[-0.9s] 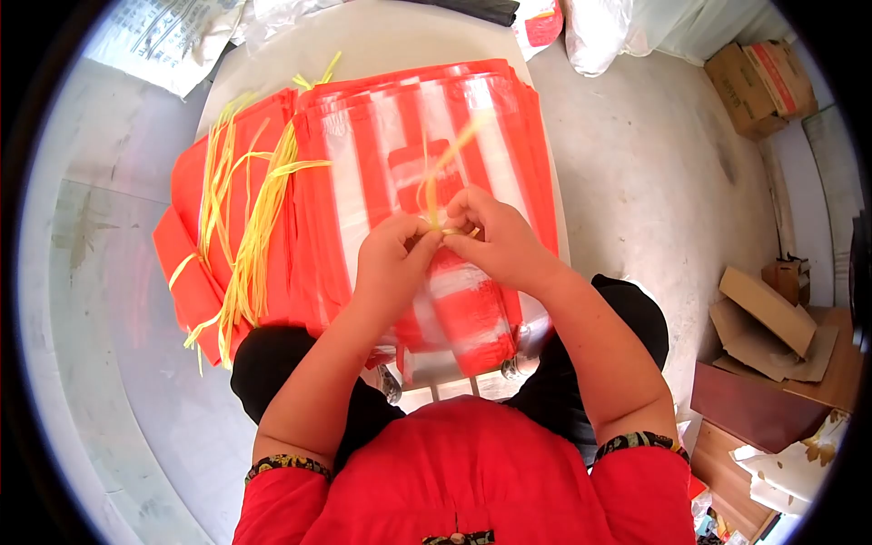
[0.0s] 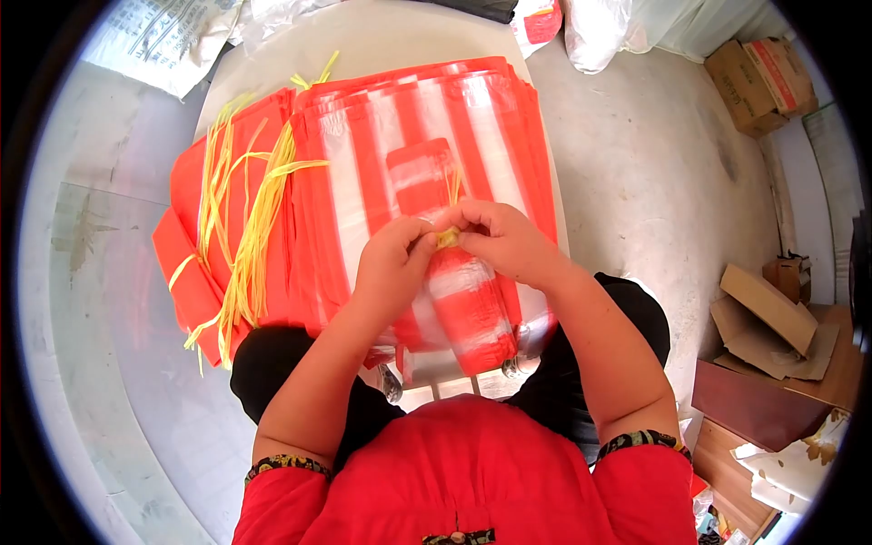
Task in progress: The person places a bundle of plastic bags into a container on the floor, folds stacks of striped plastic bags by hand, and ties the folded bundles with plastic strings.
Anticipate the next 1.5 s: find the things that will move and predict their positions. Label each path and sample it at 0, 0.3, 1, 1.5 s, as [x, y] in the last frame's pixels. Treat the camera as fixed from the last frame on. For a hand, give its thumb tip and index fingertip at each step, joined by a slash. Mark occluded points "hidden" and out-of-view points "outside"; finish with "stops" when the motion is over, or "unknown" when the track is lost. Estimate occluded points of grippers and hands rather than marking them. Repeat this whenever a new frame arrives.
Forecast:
right hand: [457, 244]/[442, 236] [464, 243]/[449, 235] [476, 225]/[464, 193] [456, 227]/[472, 164]

